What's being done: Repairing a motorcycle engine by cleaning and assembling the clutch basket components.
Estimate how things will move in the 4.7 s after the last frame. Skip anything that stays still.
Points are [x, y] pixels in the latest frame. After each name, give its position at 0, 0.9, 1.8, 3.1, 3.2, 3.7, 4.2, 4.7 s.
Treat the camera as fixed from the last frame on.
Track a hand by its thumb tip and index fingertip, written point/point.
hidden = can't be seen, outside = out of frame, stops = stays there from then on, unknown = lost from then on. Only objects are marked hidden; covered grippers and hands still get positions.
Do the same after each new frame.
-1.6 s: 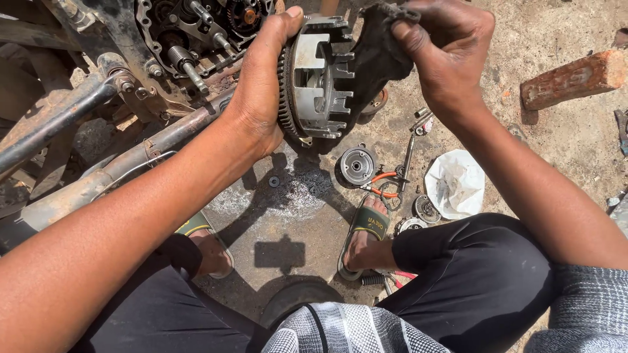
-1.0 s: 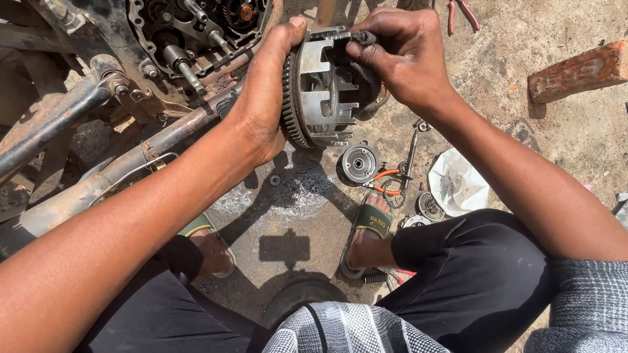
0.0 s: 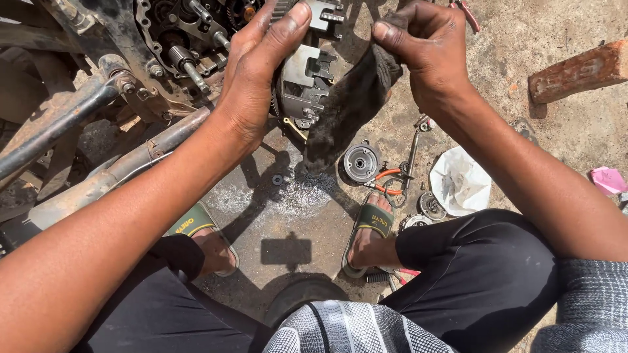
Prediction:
metal clutch basket with gear: [306, 64] [312, 64] [322, 79] [287, 80] [285, 79] [297, 77] [267, 61] [239, 44]
dark grey rag: [353, 96] [349, 109] [335, 133] [403, 24] [405, 25] [339, 116] [382, 70] [350, 49]
left hand: [300, 16]/outside [287, 11]/[318, 1] [325, 42]/[329, 1] outside outside [264, 64]/outside outside outside
right hand: [371, 37]/[383, 37] [343, 59]/[346, 48] [355, 65]/[354, 69] [404, 4]/outside [429, 9]/outside [356, 109]/[364, 94] outside [356, 60]/[336, 38]

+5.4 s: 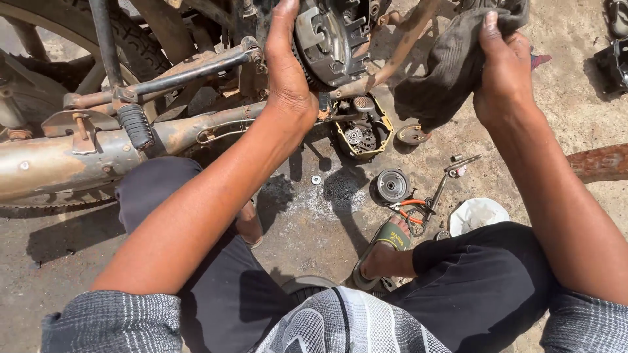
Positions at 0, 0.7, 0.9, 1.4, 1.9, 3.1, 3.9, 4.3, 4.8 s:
metal clutch basket with gear: [329, 41] [327, 90] [335, 93] [278, 60] [306, 61] [338, 72] [380, 105] [383, 120] [357, 113]
dark grey rag: [453, 67] [482, 120] [470, 111] [423, 82] [403, 70] [352, 100] [426, 116] [441, 137] [409, 126]
left hand: [284, 3]/outside [292, 59]/[315, 46] [296, 61]/[321, 48] [221, 30]/[264, 22] [265, 34]/[293, 30] [320, 66]/[339, 47] [370, 76]/[381, 78] [375, 90]/[384, 99] [347, 85]/[358, 87]
right hand: [479, 23]/[469, 23] [497, 91]/[512, 56] [501, 69]/[523, 45] [443, 58]/[452, 47] [399, 78]/[410, 66] [355, 135]/[355, 131] [442, 140]/[440, 133] [470, 141]/[485, 126] [403, 217]/[402, 206]

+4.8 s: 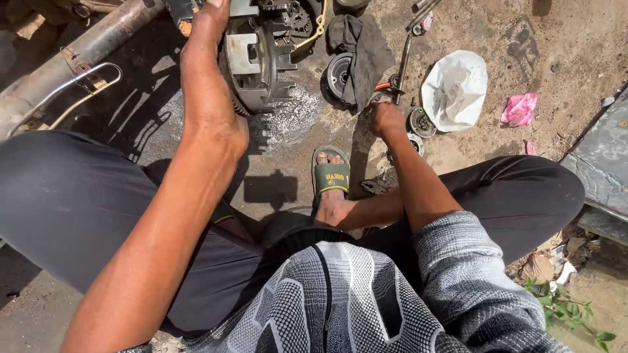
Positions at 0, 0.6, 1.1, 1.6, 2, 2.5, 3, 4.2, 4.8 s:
metal clutch basket with gear: [255, 59] [252, 52] [269, 53] [272, 53] [277, 46] [331, 87] [280, 76] [291, 84] [277, 72]
orange-handled pliers: [381, 90] [352, 122] [375, 82] [371, 71] outside outside outside [367, 74] [358, 66]
left hand: [210, 11]/outside outside outside [220, 5]/outside [228, 8]/outside [279, 38]/[323, 39] [213, 34]/[281, 14] [220, 36]/[237, 32] [188, 25]/outside
right hand: [373, 125]/[369, 111] [355, 135]/[366, 125] [377, 87]/[378, 90] [373, 74]/[377, 78] [413, 4]/[408, 13] outside outside [368, 80]/[334, 60] [376, 54]/[350, 54]

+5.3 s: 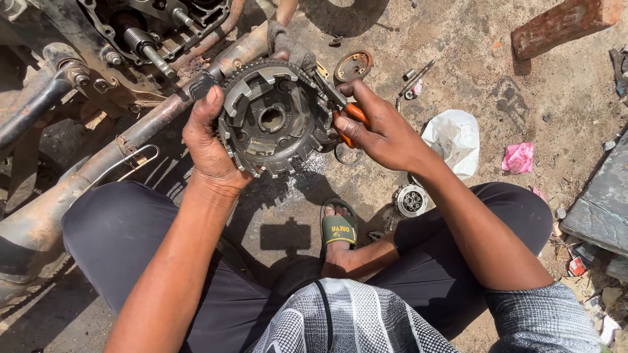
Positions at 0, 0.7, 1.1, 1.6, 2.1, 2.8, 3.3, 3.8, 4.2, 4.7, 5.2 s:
metal clutch basket with gear: [274, 119] [295, 130] [297, 122] [287, 125] [289, 130] [284, 124] [279, 122] [301, 129] [328, 141] [295, 135] [270, 126]
orange-handled pliers: [343, 110] [347, 114] [382, 91] [361, 109] [356, 123] [382, 88] [362, 91] [358, 106] [429, 72] [403, 94] [333, 130]
left hand: [216, 90]/[261, 58] [260, 100]/[285, 88] [265, 102]/[294, 90] [234, 90]/[279, 78] [228, 92]/[297, 78] [236, 91]/[284, 78] [222, 88]/[278, 69] [249, 94]/[275, 90] [283, 104]/[320, 102] [265, 110]/[297, 99] [242, 106]/[258, 71]
right hand: [337, 121]/[338, 95] [351, 130]/[356, 117] [392, 104]/[384, 90] [359, 123]/[351, 127] [360, 126]/[355, 144] [378, 105]/[387, 105] [381, 111]/[375, 85] [372, 127]/[365, 83] [440, 98]/[438, 67] [390, 116]/[399, 77] [320, 147]/[321, 118]

